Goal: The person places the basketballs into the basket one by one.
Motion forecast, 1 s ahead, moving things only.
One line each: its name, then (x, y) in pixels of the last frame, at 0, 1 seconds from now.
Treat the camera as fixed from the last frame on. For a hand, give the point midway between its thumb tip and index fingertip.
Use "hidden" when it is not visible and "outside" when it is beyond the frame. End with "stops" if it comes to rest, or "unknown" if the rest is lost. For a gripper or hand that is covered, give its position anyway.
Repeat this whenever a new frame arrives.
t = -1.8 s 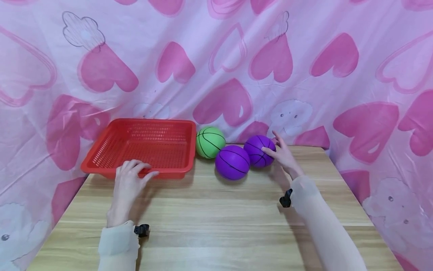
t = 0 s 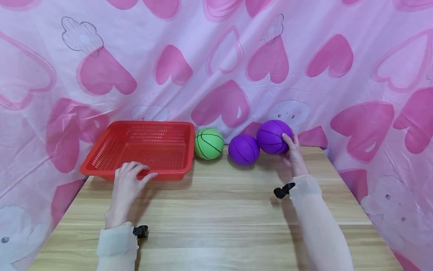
purple mini basketball: (275, 137) (244, 121)
right hand: (288, 130) (253, 114)

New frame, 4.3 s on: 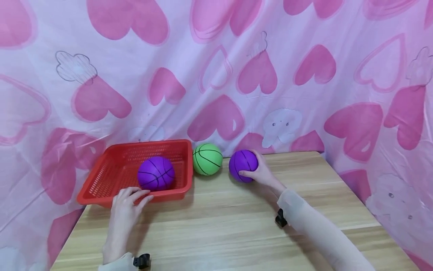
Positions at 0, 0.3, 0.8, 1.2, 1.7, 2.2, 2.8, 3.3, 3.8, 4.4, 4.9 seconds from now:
purple mini basketball: (244, 166) (243, 166) (233, 160) (229, 149) (195, 151) (172, 158) (165, 170) (165, 174) stops
right hand: (245, 162) (246, 161) (235, 155) (231, 146) (196, 148) (170, 155) (164, 167) (163, 175) (173, 164) (203, 151) (208, 154)

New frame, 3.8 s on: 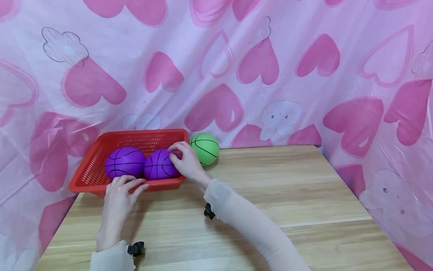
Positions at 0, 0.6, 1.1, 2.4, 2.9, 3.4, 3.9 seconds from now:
green mini basketball: (204, 149) (204, 149) (204, 149) (205, 147) (205, 145) (197, 128) (173, 130)
right hand: (169, 153) (200, 141) (205, 145) (208, 142) (207, 138) (199, 122) (172, 123)

